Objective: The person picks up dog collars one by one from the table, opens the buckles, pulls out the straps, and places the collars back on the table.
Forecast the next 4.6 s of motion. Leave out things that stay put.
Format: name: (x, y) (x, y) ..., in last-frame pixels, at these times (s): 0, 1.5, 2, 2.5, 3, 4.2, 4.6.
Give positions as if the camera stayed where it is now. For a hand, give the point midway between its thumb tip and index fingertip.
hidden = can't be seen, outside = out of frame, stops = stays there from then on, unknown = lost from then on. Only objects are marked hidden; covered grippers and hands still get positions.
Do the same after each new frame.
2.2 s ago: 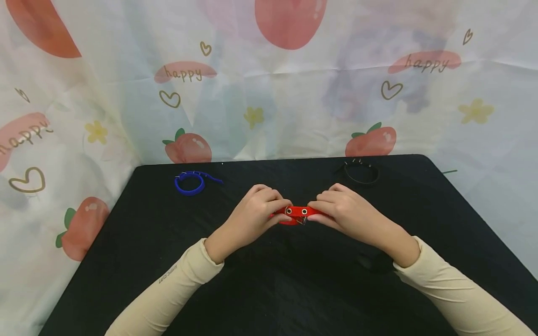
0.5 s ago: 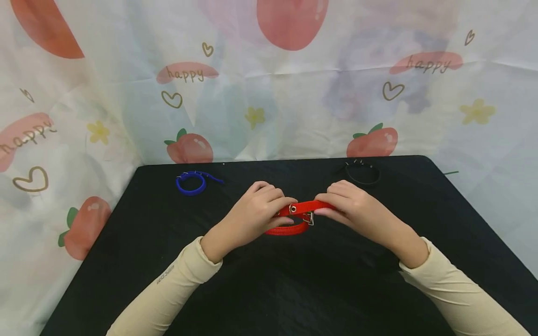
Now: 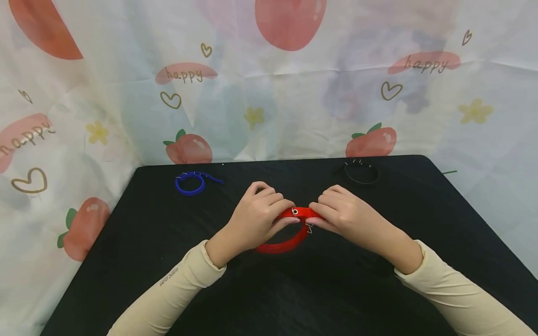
red dog collar: hidden hidden hidden hidden (297, 214) (284, 227) (285, 225)
left hand: (305, 213) (306, 217) (303, 215) (305, 214) (288, 224) (299, 224) (287, 213)
right hand: (318, 216) (315, 218) (316, 213) (312, 217) (320, 215) (305, 219) (305, 214)

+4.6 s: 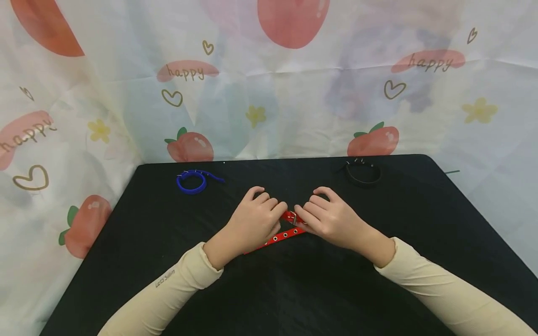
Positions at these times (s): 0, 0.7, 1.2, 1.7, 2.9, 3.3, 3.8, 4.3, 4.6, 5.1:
red dog collar: (289, 227) (296, 206) (295, 195) (289, 204) (295, 204) stops
black dog collar: (363, 172) (363, 172) (363, 172) (363, 172) (363, 172) (363, 172) (363, 172) (368, 174) (363, 171) (351, 165)
left hand: (288, 212) (272, 197) (250, 194) (240, 205) (253, 214) (312, 190) (368, 184) (364, 188) (358, 181) (343, 180)
right hand: (306, 213) (317, 196) (340, 193) (350, 199) (347, 200) (381, 172) (386, 183) (381, 191) (378, 186) (373, 181)

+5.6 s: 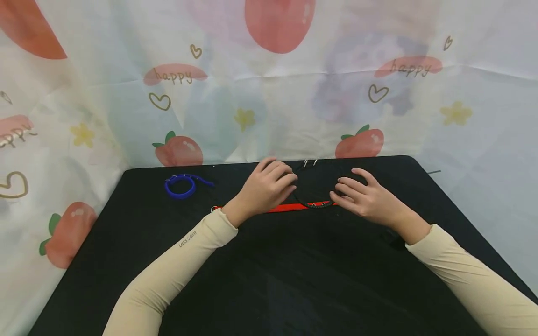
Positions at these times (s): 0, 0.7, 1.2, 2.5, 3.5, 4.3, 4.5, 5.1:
black dog collar: (314, 184) (309, 190) (310, 195) (305, 206) (301, 206) (299, 205) (297, 208) (292, 209)
left hand: (305, 183) (298, 184) (309, 194) (309, 203) (305, 207) (301, 207) (300, 208) (294, 207)
right hand: (344, 194) (336, 201) (330, 192) (314, 204) (314, 204) (310, 203) (305, 206) (308, 209)

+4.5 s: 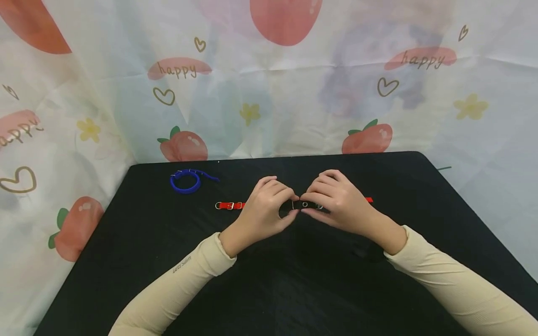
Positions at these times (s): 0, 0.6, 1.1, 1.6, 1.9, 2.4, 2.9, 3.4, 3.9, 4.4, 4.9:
left hand: (306, 205) (299, 205) (301, 213) (300, 220) (302, 219) (304, 222) (300, 210) (300, 212) (298, 211) (297, 211) (305, 215)
right hand: (311, 203) (315, 206) (318, 205) (316, 205) (314, 207) (313, 210) (308, 209) (312, 210) (310, 220) (316, 210) (317, 212)

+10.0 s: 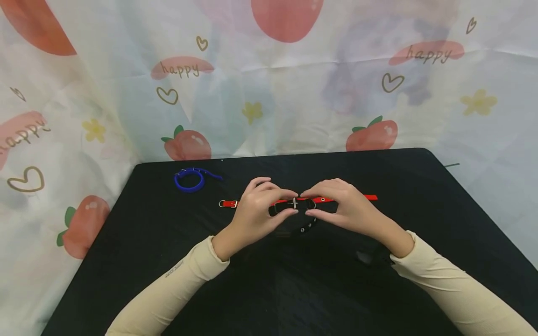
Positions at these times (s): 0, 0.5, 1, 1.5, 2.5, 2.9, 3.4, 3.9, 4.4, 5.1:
black dog collar: (301, 209) (300, 208) (293, 207) (293, 200) (302, 214) (305, 213) (308, 212) (304, 212) (292, 214) (292, 214)
left hand: (305, 204) (308, 207) (290, 210) (263, 206) (248, 220) (247, 221) (242, 221) (237, 218) (215, 194) (192, 189)
right hand: (313, 207) (315, 203) (336, 198) (356, 195) (379, 211) (383, 211) (388, 212) (383, 210) (327, 175) (229, 173)

